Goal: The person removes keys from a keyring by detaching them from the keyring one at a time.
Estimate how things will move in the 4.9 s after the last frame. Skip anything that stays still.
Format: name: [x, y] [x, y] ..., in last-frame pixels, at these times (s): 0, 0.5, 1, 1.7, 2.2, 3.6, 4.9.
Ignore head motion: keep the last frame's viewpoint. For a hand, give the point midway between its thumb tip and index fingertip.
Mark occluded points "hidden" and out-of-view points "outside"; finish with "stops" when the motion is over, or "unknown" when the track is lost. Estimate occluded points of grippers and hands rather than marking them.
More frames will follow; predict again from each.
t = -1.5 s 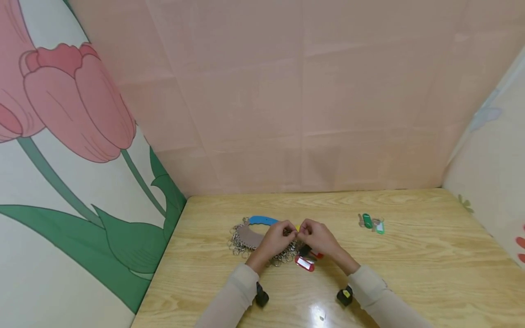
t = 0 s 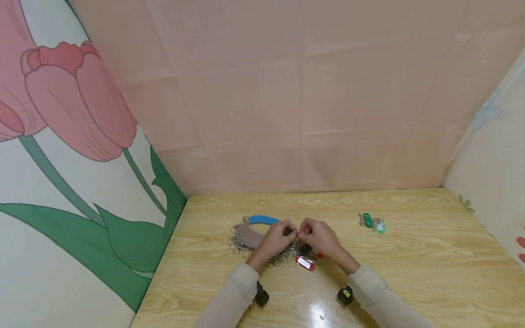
key with yellow tag: hidden hidden hidden hidden [299, 234] [302, 233] [308, 222]
right hand: [310, 235] [310, 234] [310, 235] [310, 234] [312, 233] [315, 227] [320, 214]

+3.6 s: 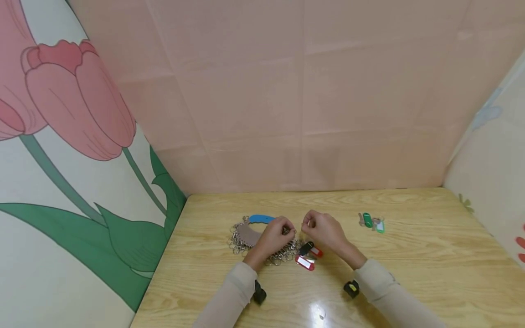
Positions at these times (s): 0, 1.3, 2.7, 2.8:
key with yellow tag: [302, 232] [308, 222] [320, 211] [321, 211]
right hand: [315, 226] [320, 214] [333, 205] [334, 205]

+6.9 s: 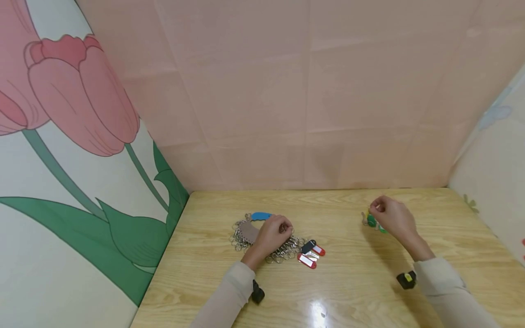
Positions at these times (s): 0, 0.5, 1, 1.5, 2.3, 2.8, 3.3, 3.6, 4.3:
right hand: [382, 208] [385, 211] [391, 215] [395, 221] [396, 224] [396, 223] [387, 221] [380, 220] [360, 222]

